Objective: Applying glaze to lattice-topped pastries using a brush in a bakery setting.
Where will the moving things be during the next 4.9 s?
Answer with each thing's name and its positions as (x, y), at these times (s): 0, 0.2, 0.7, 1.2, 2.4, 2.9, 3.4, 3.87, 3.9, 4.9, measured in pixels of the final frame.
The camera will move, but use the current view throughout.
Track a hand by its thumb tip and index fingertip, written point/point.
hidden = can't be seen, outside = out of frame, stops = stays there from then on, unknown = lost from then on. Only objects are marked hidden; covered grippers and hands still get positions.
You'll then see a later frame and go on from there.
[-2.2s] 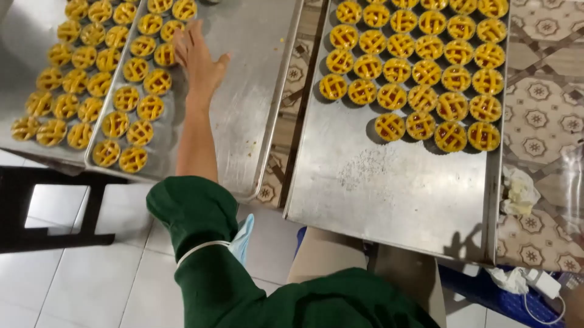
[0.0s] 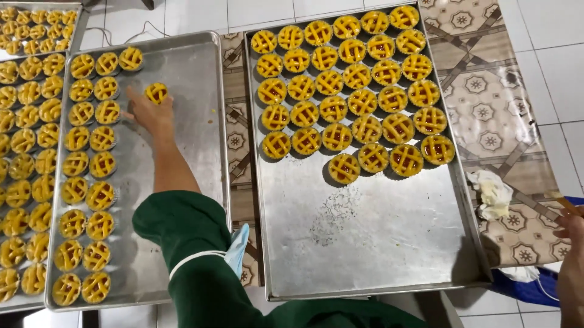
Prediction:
lattice-topped jam tart: (157, 93) (154, 92) (281, 187) (405, 304) (418, 307) (428, 327) outside outside outside outside
wooden-handled glazing brush: hidden (567, 199) (581, 199) (581, 291) (546, 277) (521, 279) outside outside outside (506, 310)
left hand: (169, 97)/(128, 87) (163, 96)/(122, 85) (297, 213)/(260, 160) outside/(390, 277) outside/(408, 279) outside/(414, 294) outside/(431, 303) outside/(437, 307) outside/(437, 307) outside/(431, 292)

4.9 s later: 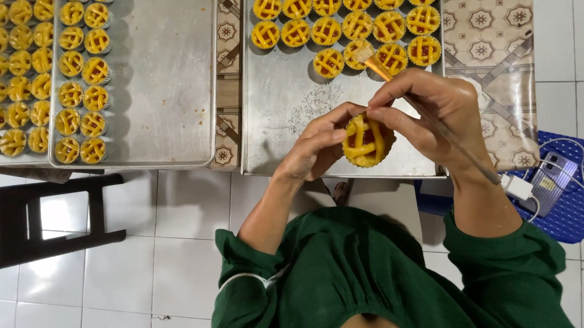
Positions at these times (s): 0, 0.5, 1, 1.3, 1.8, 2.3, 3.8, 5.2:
lattice-topped jam tart: (368, 140) (365, 138) (349, 118) (354, 122) (352, 126) (352, 125) (353, 116) (356, 118)
wooden-handled glazing brush: (425, 114) (415, 111) (498, 84) (478, 110) (469, 98) (479, 101) (483, 115) (466, 149)
left hand: (348, 132)/(371, 119) (347, 127)/(368, 113) (334, 142)/(340, 93) (347, 150)/(347, 97) (342, 154)/(344, 101) (344, 153)/(344, 98) (352, 145)/(341, 94) (359, 143)/(337, 103)
right hand: (370, 110)/(374, 105) (356, 111)/(358, 106) (494, 72)/(477, 80) (434, 107)/(442, 103) (421, 97)/(427, 96) (437, 98)/(446, 97) (441, 105)/(452, 108) (412, 134)/(417, 140)

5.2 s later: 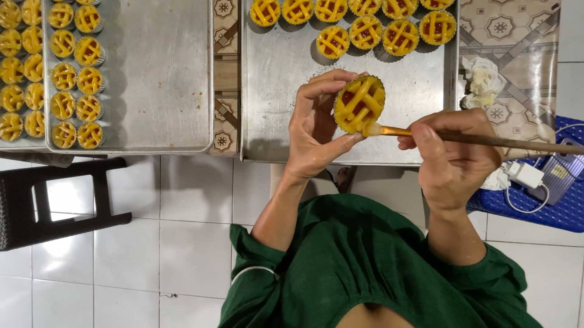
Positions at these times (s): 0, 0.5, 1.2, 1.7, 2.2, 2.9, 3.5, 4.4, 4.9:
lattice-topped jam tart: (360, 105) (375, 119) (375, 124) (374, 127) (372, 128) (369, 122) (371, 122) (372, 120) (368, 112)
wooden-handled glazing brush: (479, 140) (493, 107) (490, 110) (495, 84) (505, 83) (513, 96) (506, 106) (514, 110) (507, 120)
left hand: (362, 132)/(340, 88) (363, 148)/(361, 83) (354, 141)/(370, 98) (352, 135)/(377, 100) (350, 130)/(379, 101) (347, 127)/(370, 96) (348, 129)/(372, 95) (358, 149)/(367, 87) (363, 142)/(359, 84)
right hand: (421, 123)/(426, 129) (450, 112)/(451, 102) (435, 98)/(430, 107) (441, 83)/(439, 87) (454, 79)/(453, 81) (461, 90)/(464, 94) (443, 101)/(448, 100) (459, 99)/(465, 102) (447, 112)/(454, 114)

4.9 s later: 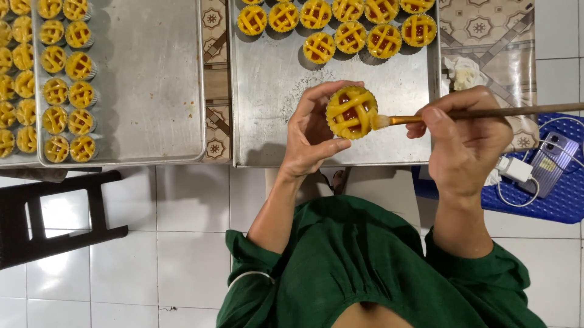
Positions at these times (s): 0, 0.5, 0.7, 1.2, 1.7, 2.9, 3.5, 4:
lattice-topped jam tart: (351, 112) (351, 110) (352, 112) (350, 105) (347, 103) (325, 99) (289, 60) (287, 50)
wooden-handled glazing brush: (484, 113) (485, 111) (482, 102) (484, 113) (461, 132) (476, 113) (489, 118) (443, 108)
left hand: (349, 141)/(341, 85) (351, 140)/(337, 87) (353, 143)/(339, 91) (354, 134)/(334, 87) (364, 127)/(330, 96) (341, 120)/(306, 88) (299, 74)/(277, 46) (325, 66)/(278, 20)
right hand: (428, 108)/(434, 110) (437, 102)/(443, 104) (430, 95)/(436, 97) (430, 104)/(437, 107) (392, 116)/(398, 120) (424, 103)/(428, 108) (452, 104)/(460, 110) (395, 111)/(398, 113)

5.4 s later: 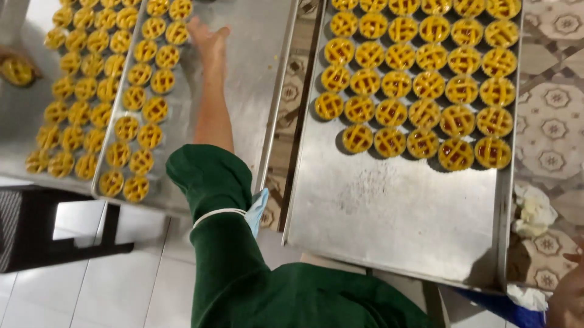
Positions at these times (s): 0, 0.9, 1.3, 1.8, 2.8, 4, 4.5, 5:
lattice-topped jam tart: hidden outside outside outside (430, 265) (425, 277) (423, 276) (426, 272)
wooden-handled glazing brush: hidden hidden hidden hidden outside (583, 295) outside outside
left hand: (227, 25)/(196, 13) outside outside outside (416, 299)/(422, 228) (404, 298)/(427, 240) (399, 291)/(428, 237) (401, 288)/(429, 235)

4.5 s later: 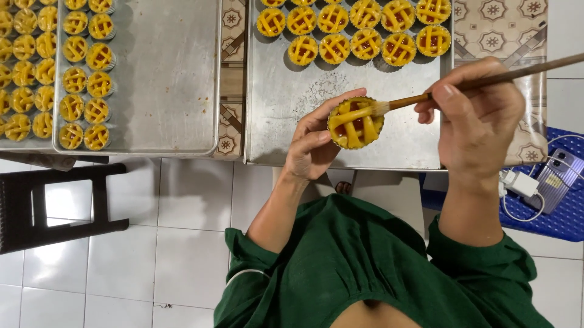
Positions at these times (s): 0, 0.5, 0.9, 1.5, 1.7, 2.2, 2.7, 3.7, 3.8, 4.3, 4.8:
lattice-topped jam tart: (355, 123) (357, 119) (358, 119) (367, 121) (366, 121) (364, 120) (368, 115) (363, 112) (365, 113) (364, 112) (368, 114)
wooden-handled glazing brush: (479, 83) (482, 81) (487, 82) (484, 76) (484, 78) (488, 77) (501, 80) (494, 79) (497, 79) (498, 77) (449, 101)
left hand: (333, 135)/(358, 93) (334, 131)/(358, 89) (336, 132)/(360, 89) (347, 138)/(365, 92) (345, 138)/(365, 91) (343, 136)/(362, 89) (361, 146)/(359, 85) (370, 144)/(345, 91) (372, 143)/(346, 92) (371, 143)/(345, 93) (377, 144)/(349, 95)
right hand: (439, 84)/(444, 87) (440, 82)/(447, 83) (455, 80)/(459, 82) (446, 74)/(445, 89) (446, 73)/(444, 87) (454, 67)/(453, 83) (479, 66)/(478, 81) (462, 63)/(459, 78) (472, 59)/(470, 82) (482, 56)/(478, 78) (412, 85)/(404, 84)

